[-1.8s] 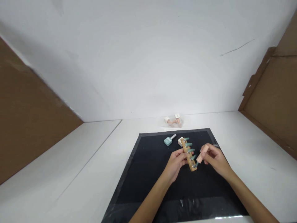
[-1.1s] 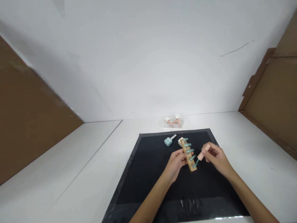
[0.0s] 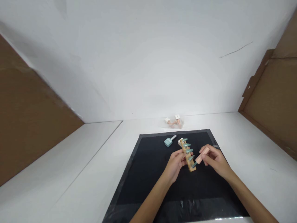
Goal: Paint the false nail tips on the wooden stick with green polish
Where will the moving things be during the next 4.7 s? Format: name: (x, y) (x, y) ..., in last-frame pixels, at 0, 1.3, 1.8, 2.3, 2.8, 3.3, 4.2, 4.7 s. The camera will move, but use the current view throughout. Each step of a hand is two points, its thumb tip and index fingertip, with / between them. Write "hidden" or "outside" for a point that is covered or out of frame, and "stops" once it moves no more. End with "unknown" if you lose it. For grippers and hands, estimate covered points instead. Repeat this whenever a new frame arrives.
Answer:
nail polish brush with pink handle: (202, 156) (204, 151) (205, 149) (205, 150) stops
right hand: (201, 154)/(200, 154) (203, 148)/(203, 151) (205, 147)/(204, 147) (205, 149)/(203, 148) (204, 149)/(203, 149) (204, 151)/(202, 150) stops

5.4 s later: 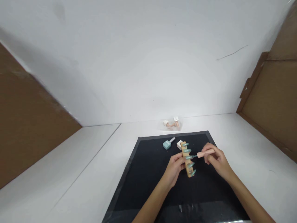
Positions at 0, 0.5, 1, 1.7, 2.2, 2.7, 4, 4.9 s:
wooden stick with green false nail tips: (187, 159) (188, 160) (189, 164) (191, 166) stops
left hand: (189, 158)/(191, 155) (189, 154)/(191, 154) (190, 154)/(192, 156) (192, 157)/(193, 159) stops

